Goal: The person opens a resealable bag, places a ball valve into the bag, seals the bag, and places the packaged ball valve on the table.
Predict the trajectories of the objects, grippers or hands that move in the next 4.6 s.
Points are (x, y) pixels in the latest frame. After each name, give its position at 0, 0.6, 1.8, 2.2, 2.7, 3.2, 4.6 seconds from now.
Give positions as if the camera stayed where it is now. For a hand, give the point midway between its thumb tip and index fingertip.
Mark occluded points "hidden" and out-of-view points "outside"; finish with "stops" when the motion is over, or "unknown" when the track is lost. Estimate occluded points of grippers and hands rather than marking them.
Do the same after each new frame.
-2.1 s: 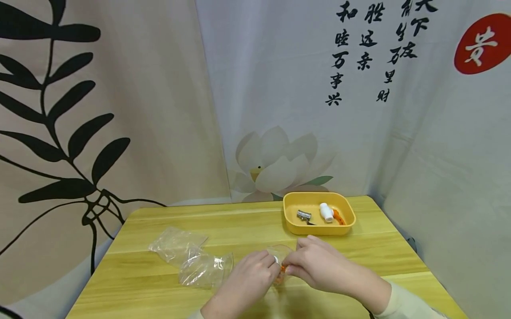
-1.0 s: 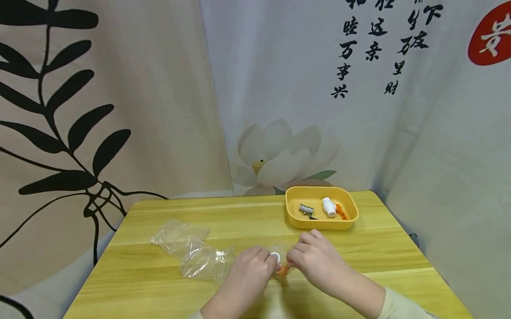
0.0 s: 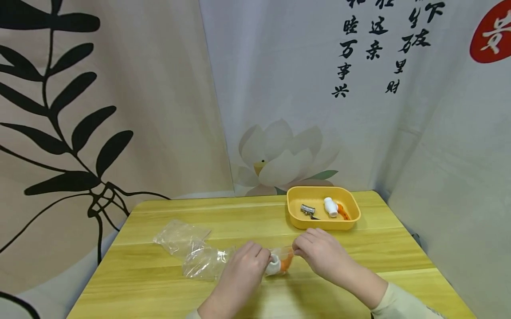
left hand: (263, 258) (263, 260) (254, 255) (254, 253) (261, 249) stops
right hand: (289, 253) (288, 255) (290, 252) (289, 248) (264, 250) stops

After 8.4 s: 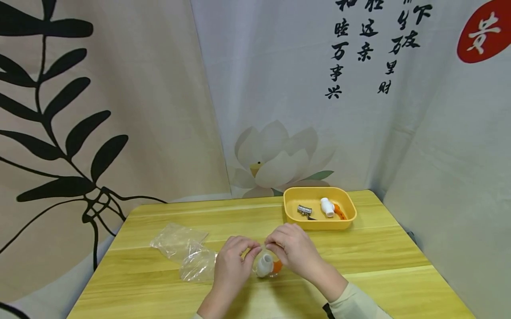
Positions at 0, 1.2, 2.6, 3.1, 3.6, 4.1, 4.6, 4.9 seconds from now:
right hand: (261, 246) (265, 245) (268, 247) (271, 246) (271, 246) (275, 245) stops

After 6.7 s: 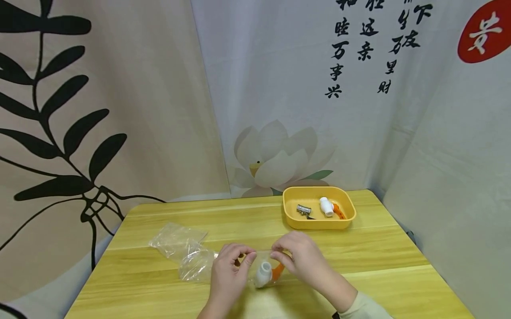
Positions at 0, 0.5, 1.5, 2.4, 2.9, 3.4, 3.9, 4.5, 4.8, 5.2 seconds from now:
clear resealable bag with white and orange ball valve: (266, 270) (266, 272) (266, 264) (268, 259) (264, 237) (255, 214) stops
left hand: (251, 253) (253, 253) (267, 264) (265, 265) (259, 245) (253, 220) stops
right hand: (267, 253) (264, 255) (265, 250) (274, 239) (301, 252) (311, 271) (306, 275) (305, 278) stops

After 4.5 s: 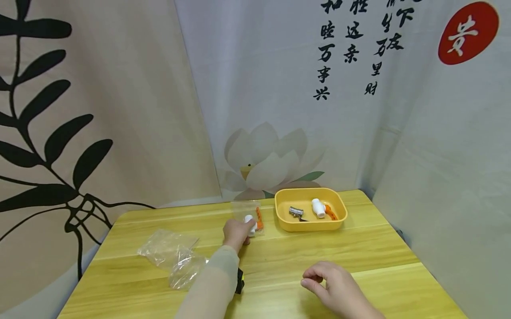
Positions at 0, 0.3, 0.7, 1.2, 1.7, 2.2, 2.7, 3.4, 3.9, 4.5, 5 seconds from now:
empty clear resealable bag: (188, 270) (188, 270) (188, 270) (188, 270) (188, 270) (188, 270) (188, 270) (197, 268) (195, 271) (207, 273) (228, 261)
left hand: (247, 224) (246, 224) (244, 225) (244, 229) (241, 257) (222, 279) (212, 274) (215, 266) (204, 267) (205, 258) (214, 245)
right hand: (297, 281) (297, 282) (296, 282) (295, 282) (296, 277) (293, 271) (290, 274) (288, 282) (285, 284) (286, 282) (279, 275)

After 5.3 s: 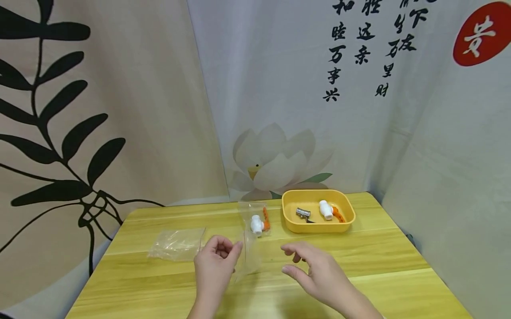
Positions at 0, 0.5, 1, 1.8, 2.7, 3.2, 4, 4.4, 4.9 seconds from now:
empty clear resealable bag: (247, 257) (253, 261) (257, 266) (267, 270) (267, 270) (269, 269) (274, 264) stops
left hand: (232, 246) (243, 249) (246, 252) (254, 264) (252, 268) (258, 272) (260, 272) (263, 287) (261, 274)
right hand: (275, 259) (255, 273) (263, 273) (274, 267) (279, 266) (282, 273) (286, 271) (287, 272) (283, 277)

